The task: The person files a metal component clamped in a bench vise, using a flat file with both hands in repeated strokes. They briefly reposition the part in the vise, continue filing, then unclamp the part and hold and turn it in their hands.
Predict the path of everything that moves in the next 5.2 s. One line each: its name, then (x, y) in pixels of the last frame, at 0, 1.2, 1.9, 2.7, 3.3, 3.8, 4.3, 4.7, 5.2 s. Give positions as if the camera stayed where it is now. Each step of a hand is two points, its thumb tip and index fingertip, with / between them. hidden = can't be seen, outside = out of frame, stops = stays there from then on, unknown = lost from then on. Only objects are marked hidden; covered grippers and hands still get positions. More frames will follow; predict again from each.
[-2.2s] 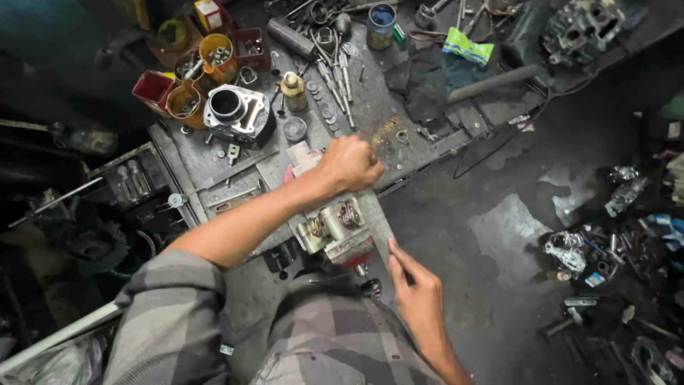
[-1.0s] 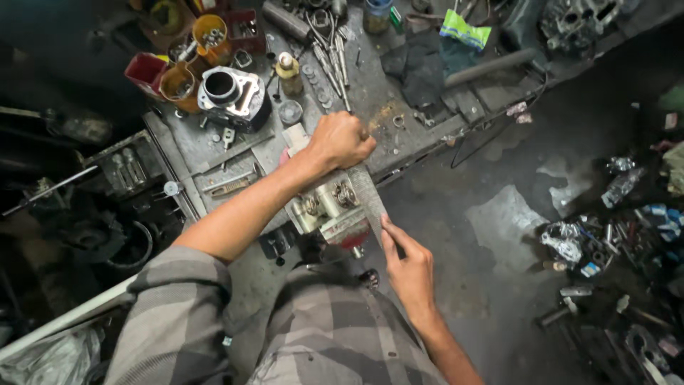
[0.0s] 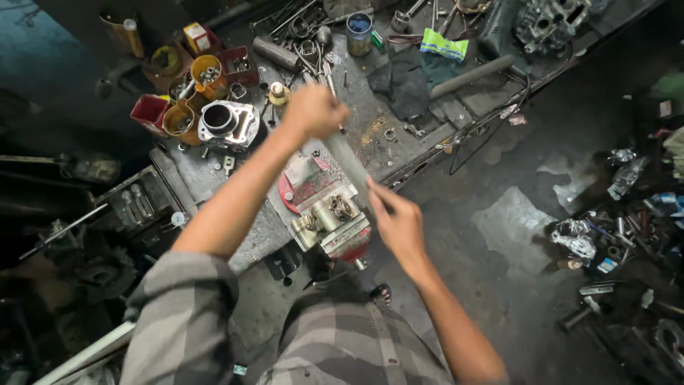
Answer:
flat metal file: (348, 160) (348, 151) (356, 161) (373, 213) (367, 188) (343, 148) (360, 200) (367, 197) (347, 149)
left hand: (343, 110)/(333, 116) (342, 99)/(333, 105) (351, 100)/(341, 107) (366, 154)/(357, 161) (358, 134)/(351, 136) (339, 100)/(332, 105) (352, 147)/(342, 156) (361, 141)/(353, 147) (337, 100)/(332, 104)
right hand: (373, 194)/(371, 178) (370, 179)/(370, 165) (377, 186)/(379, 171) (391, 244)/(393, 225) (387, 214)/(388, 200) (368, 178)/(368, 165) (379, 233)/(380, 218) (389, 228)/(389, 211) (369, 175)/(369, 162)

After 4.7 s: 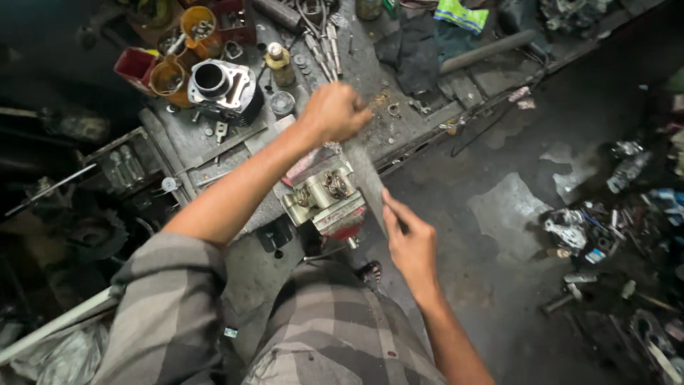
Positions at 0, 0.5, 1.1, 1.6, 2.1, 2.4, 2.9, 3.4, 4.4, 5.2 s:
flat metal file: (366, 174) (348, 122) (360, 156) (375, 183) (416, 220) (413, 227) (401, 266) (401, 267) (371, 188) (373, 188)
left hand: (363, 114)/(354, 120) (340, 67)/(334, 71) (352, 95)/(346, 102) (369, 121)/(362, 127) (306, 143)/(310, 135) (298, 181)/(301, 173) (347, 237)/(332, 213) (378, 251)/(375, 234) (324, 143)/(328, 135) (253, 140)/(257, 140)
right hand: (386, 208)/(387, 191) (368, 152)/(369, 138) (379, 184)/(380, 168) (397, 213)/(399, 197) (411, 249)/(423, 233) (412, 252)/(417, 234) (408, 292)/(403, 270) (412, 287)/(402, 270) (379, 230)/(393, 200) (382, 234)/(394, 207)

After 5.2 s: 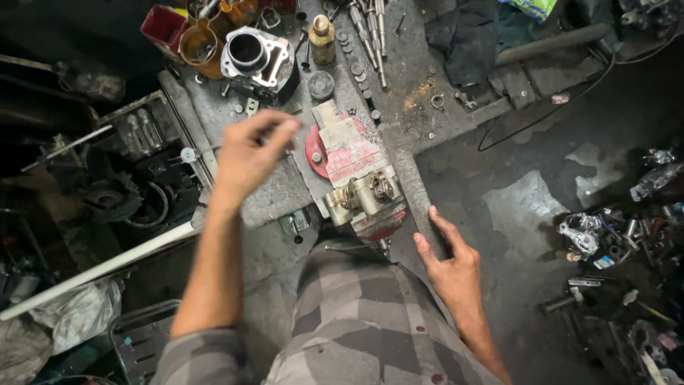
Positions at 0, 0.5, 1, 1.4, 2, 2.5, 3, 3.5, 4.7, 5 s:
flat metal file: (411, 187) (415, 181) (414, 180) (469, 175) (454, 201) (413, 172) (400, 153) (396, 143) (395, 128) (403, 184)
left hand: (292, 126)/(296, 125) (112, 286)/(104, 283) (183, 371)/(176, 377) (272, 296)/(263, 290) (275, 287)/(260, 304) (397, 105)/(390, 98) (398, 87)/(395, 94) (393, 79)/(380, 89) (402, 63)/(386, 68) (404, 113)/(389, 119)
right hand: (417, 237)/(433, 210) (425, 229)/(436, 203) (424, 227)/(439, 198) (466, 226)/(486, 203) (451, 250)/(471, 226) (418, 224)/(436, 198) (406, 196)/(413, 181) (405, 188)/(411, 171) (405, 170)/(412, 156) (411, 221)/(417, 205)

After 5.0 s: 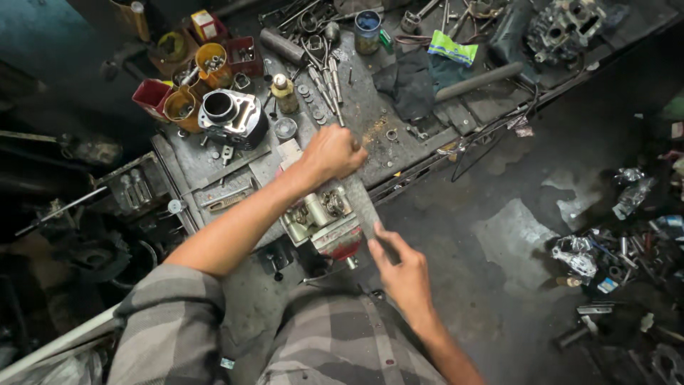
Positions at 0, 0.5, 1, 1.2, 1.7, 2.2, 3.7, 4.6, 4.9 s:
flat metal file: (364, 207) (365, 190) (361, 170) (361, 204) (360, 207) (363, 195) (347, 146) (349, 181) (361, 167)
left hand: (359, 147)/(348, 154) (360, 138)/(349, 142) (356, 120)/(346, 124) (354, 147)/(344, 156) (358, 152)/(347, 158) (358, 144)/(349, 152) (347, 96)/(336, 106) (343, 130)/(335, 135) (349, 121)/(337, 117)
right hand: (372, 238)/(377, 224) (374, 224)/(380, 206) (372, 206)/(378, 191) (368, 235)/(375, 220) (369, 240)/(376, 224) (374, 233)/(380, 219) (365, 185)/(370, 172) (363, 218)/(367, 207) (381, 194)/(380, 184)

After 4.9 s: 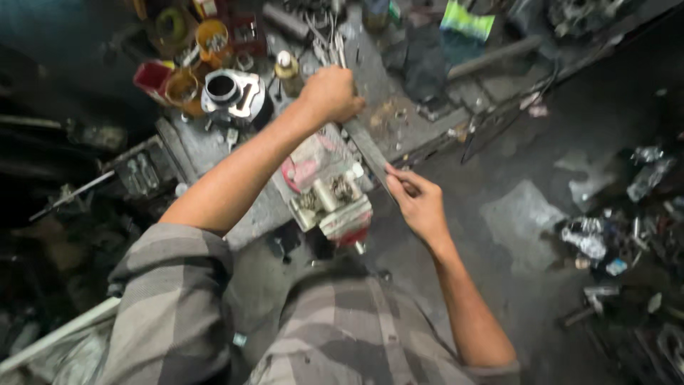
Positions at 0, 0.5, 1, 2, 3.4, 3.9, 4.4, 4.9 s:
flat metal file: (370, 150) (358, 157) (349, 155) (398, 159) (395, 108) stops
steel vise handle: hidden hidden hidden hidden (382, 250) (394, 235) (353, 258) (339, 269)
left hand: (357, 102)/(344, 98) (347, 117)/(332, 104) (341, 109)/(325, 101) (331, 203)/(301, 179) (352, 218)/(329, 184) (351, 213)/(329, 179) (352, 209)/(331, 178) (330, 224)/(310, 188)
right hand: (390, 178)/(388, 167) (378, 184)/(375, 177) (370, 169)/(364, 165) (398, 192)/(411, 171) (385, 243)/(395, 244) (430, 205)/(432, 220) (320, 323)/(313, 322) (316, 313)/(310, 309)

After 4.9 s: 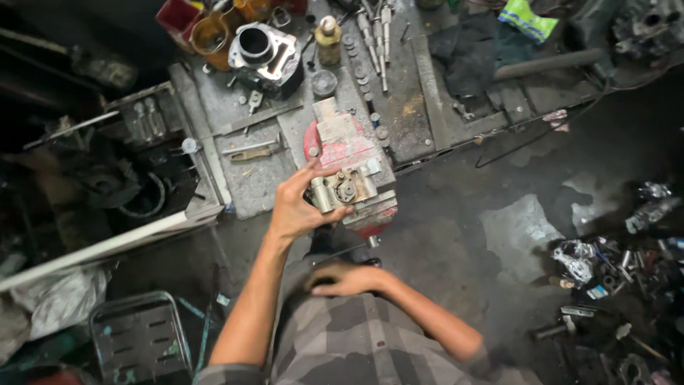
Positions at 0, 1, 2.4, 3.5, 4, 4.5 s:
cast metal engine component: (342, 189) (324, 250) (375, 285) (353, 278) (347, 270) (344, 265)
left hand: (348, 211)/(334, 170) (308, 250)/(308, 233) (374, 306)/(374, 316) (354, 308)/(350, 257) (345, 296)/(343, 252) (343, 267)/(336, 247)
right hand: (314, 294)/(308, 289) (397, 263)/(389, 256) (405, 312)/(407, 288) (377, 296)/(384, 277) (370, 280)/(375, 266) (374, 249)/(366, 247)

